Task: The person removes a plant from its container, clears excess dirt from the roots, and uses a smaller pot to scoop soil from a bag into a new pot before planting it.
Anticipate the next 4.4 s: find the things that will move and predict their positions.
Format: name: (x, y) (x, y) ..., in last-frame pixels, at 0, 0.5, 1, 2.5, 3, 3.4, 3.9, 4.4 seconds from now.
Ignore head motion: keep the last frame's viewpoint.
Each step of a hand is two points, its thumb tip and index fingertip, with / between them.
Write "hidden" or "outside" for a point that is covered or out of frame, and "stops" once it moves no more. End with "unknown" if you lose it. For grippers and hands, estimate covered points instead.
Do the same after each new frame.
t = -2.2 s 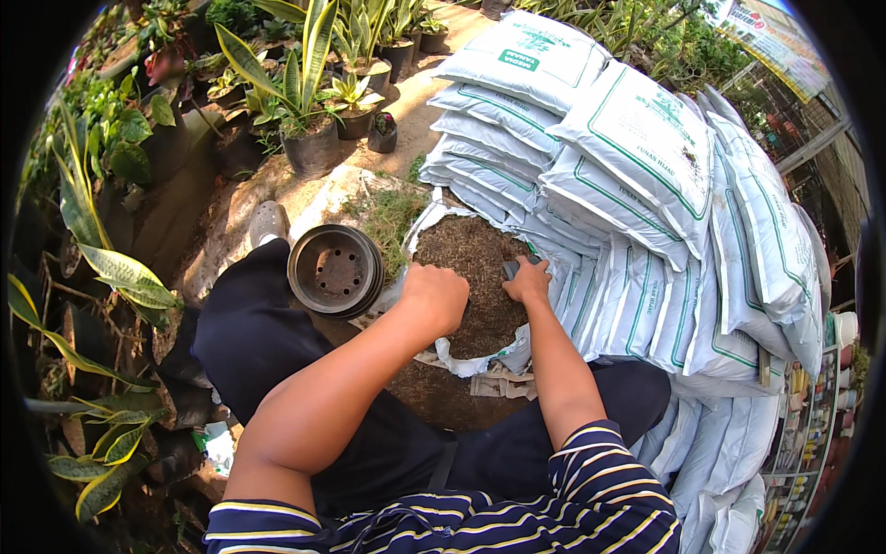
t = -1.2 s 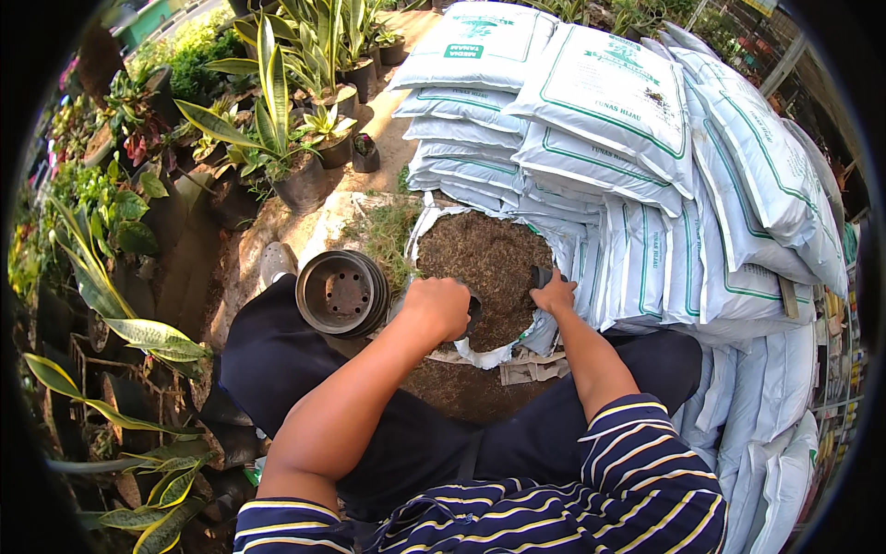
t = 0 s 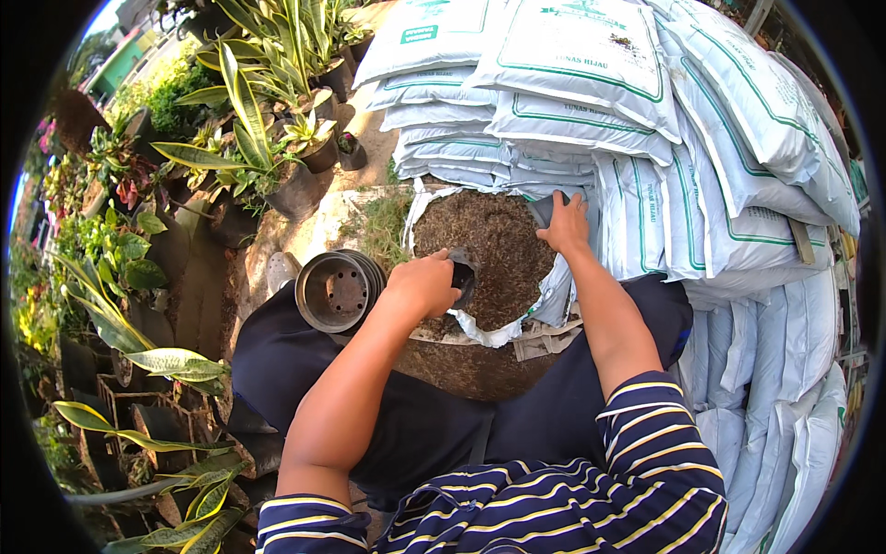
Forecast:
small grey plastic pot: (544, 211) (527, 251) (497, 213) (503, 189) (542, 235) (515, 226) (537, 188) (517, 219)
black plastic planting bag: (461, 278) (440, 281) (446, 279) (454, 277) (451, 283) (458, 269) (456, 259) (460, 272)
left hand: (454, 295)/(441, 273) (436, 293)/(422, 268) (441, 291)/(429, 267) (450, 298)/(437, 272) (444, 301)/(431, 276) (454, 296)/(439, 276) (459, 298)/(448, 279) (456, 298)/(441, 277)
right hand: (544, 234)/(558, 192) (515, 268)/(543, 242) (502, 242)/(523, 185) (507, 220)/(519, 168) (534, 260)/(551, 222) (514, 251)/(533, 206) (546, 213)/(547, 167) (514, 240)/(531, 206)

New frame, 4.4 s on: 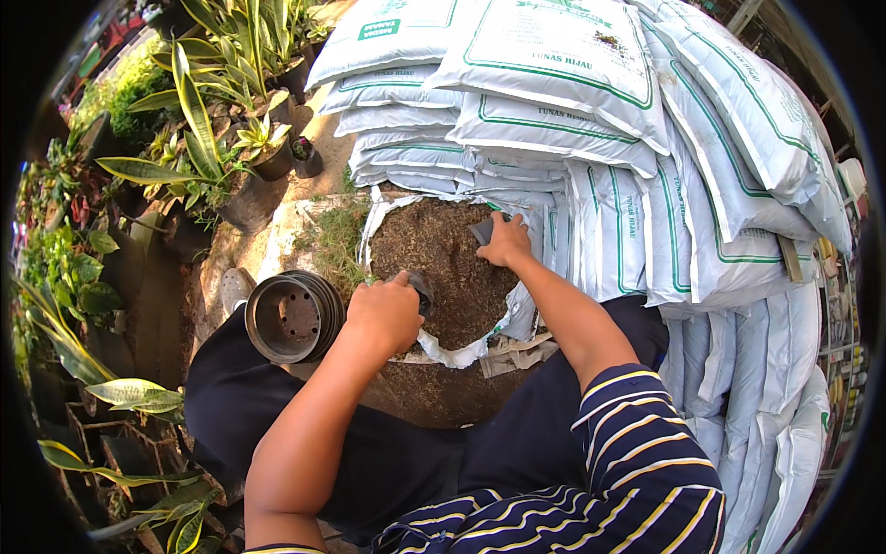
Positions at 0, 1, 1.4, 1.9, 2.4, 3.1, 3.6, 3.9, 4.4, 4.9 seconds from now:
small grey plastic pot: (483, 230) (439, 245) (501, 208) (483, 233) (514, 225) (477, 248) (509, 220) (511, 250) (480, 238) (459, 214)
right hand: (480, 253)/(498, 216) (447, 274)/(442, 228) (495, 232)/(517, 192) (482, 254)/(499, 214) (510, 248)/(528, 203) (476, 272)/(492, 232) (510, 246)/(522, 199) (504, 273)/(523, 235) (475, 262)/(497, 219) (470, 246)/(471, 184)

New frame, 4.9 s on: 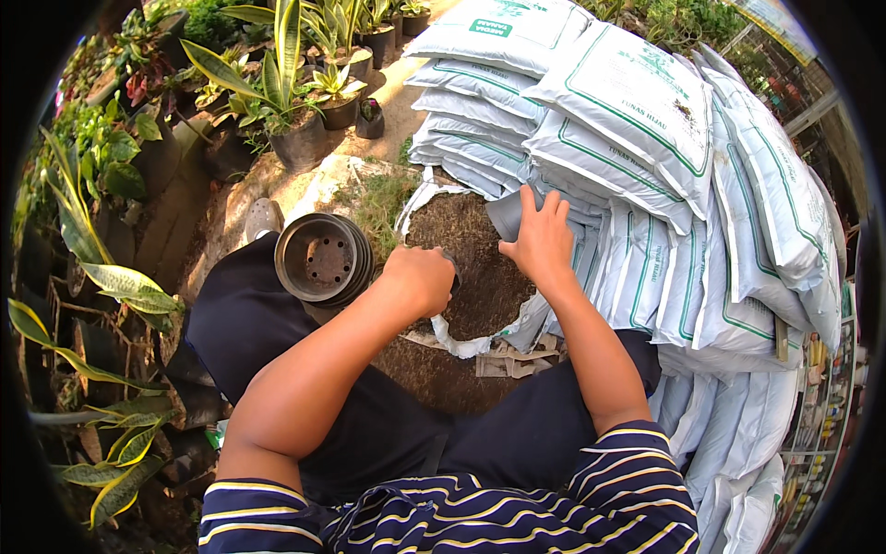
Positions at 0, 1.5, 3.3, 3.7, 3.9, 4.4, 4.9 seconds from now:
small grey plastic pot: (508, 213) (501, 230) (545, 230) (526, 267) (520, 259) (533, 220) (519, 270)
black plastic planting bag: (451, 270) (436, 280) (449, 279) (451, 278) (461, 279) (458, 274) (449, 282)
right hand: (508, 245)/(528, 190) (492, 257)/(513, 223) (540, 255)/(553, 220) (517, 287)/(535, 259) (513, 277)/(539, 242) (538, 251)/(548, 195) (518, 291)/(534, 260)

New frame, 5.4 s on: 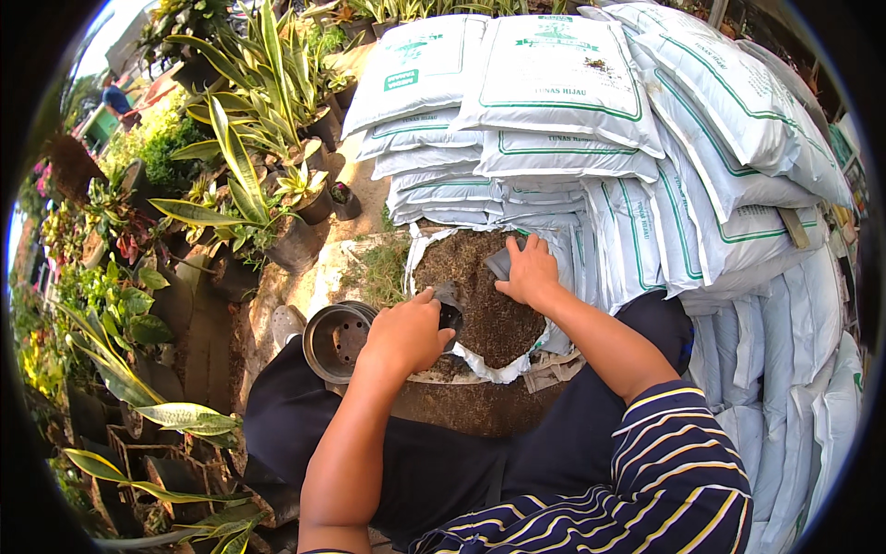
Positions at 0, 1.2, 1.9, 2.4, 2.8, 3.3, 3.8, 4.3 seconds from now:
small grey plastic pot: (500, 262) (535, 253) (508, 253) (491, 263) (504, 275) (534, 277) (494, 260) (504, 279)
black plastic planting bag: (448, 313) (448, 318) (447, 299) (450, 298) (463, 311) (461, 314) (462, 333) (467, 312)
left hand: (449, 334)/(430, 311) (446, 339)/(428, 315) (451, 335)/(433, 316) (458, 336)/(441, 322) (462, 340)/(444, 318) (461, 336)/(442, 323) (459, 341)/(435, 343) (457, 333)/(435, 332)
right hand: (500, 289)/(515, 246) (527, 274)/(547, 241) (512, 277)/(518, 226) (497, 292)/(500, 237) (502, 291)/(512, 251) (528, 296)/(548, 268) (505, 287)/(504, 248) (515, 300)/(510, 261)

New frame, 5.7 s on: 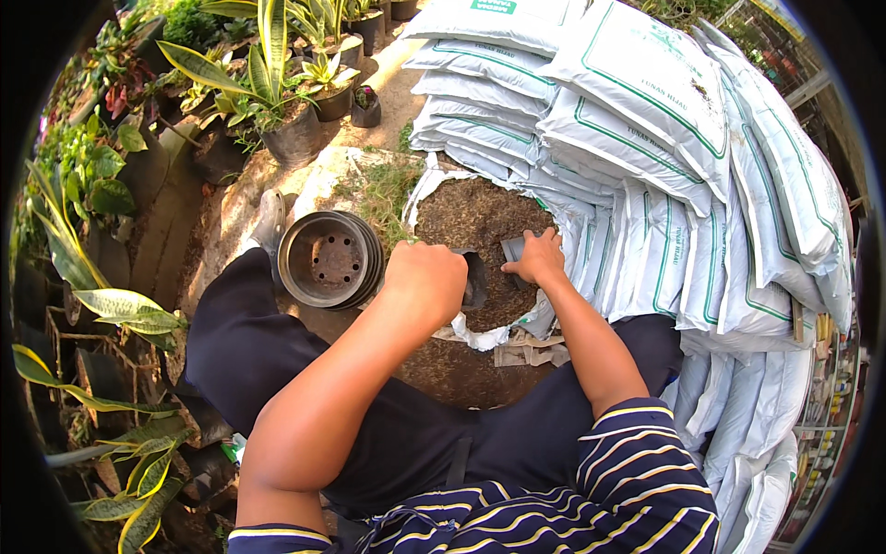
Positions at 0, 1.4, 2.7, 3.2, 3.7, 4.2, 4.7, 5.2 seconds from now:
small grey plastic pot: (514, 251) (505, 252) (499, 226) (512, 242) (534, 257) (551, 228) (531, 210) (528, 263)
black plastic planting bag: (472, 278) (481, 283) (480, 269) (480, 266) (474, 269) (491, 254) (469, 250) (469, 243)
left hand: (457, 295)/(434, 286) (464, 295)/(437, 286) (463, 283)/(441, 272) (460, 279)/(436, 271) (459, 281)/(431, 274) (466, 242)/(451, 239) (437, 246)/(434, 245) (436, 236)/(437, 233)
right hand: (505, 267)/(530, 236) (501, 270)/(527, 239) (499, 249)/(520, 216) (499, 247)/(524, 224) (525, 265)/(549, 248) (539, 236)/(560, 212) (525, 239)/(545, 195) (518, 254)/(539, 254)

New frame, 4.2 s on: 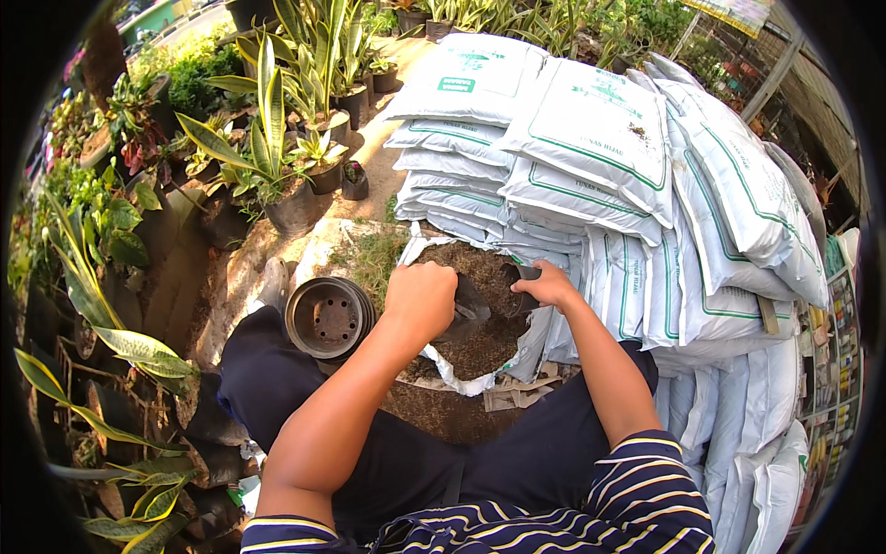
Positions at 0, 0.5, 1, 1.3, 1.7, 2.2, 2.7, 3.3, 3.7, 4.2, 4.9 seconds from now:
small grey plastic pot: (526, 281) (504, 267) (509, 315) (510, 284) (530, 306) (525, 306) (540, 263) (522, 250) (515, 252) (512, 250) (511, 243)
black plastic planting bag: (467, 307) (449, 306) (447, 299) (454, 295) (452, 295) (462, 305) (473, 286) (475, 288) (478, 300) (483, 298) (484, 292)
left hand: (445, 299)/(432, 297) (421, 304)/(419, 303) (419, 295)/(420, 293) (415, 300)/(425, 289) (415, 303)/(422, 295) (436, 297)/(429, 299) (453, 284)/(453, 276) (463, 288)/(452, 258) (471, 286)/(460, 256) (474, 281)/(459, 250) (480, 275)/(456, 243)
right hand: (514, 290)/(534, 266) (501, 294)/(515, 252) (499, 308)/(519, 306) (505, 301)/(528, 275) (523, 317)/(547, 294) (521, 302)/(542, 287) (556, 261)/(575, 240) (533, 265)/(556, 224) (524, 272)/(546, 225) (520, 281)/(538, 228) (512, 283)/(538, 219)

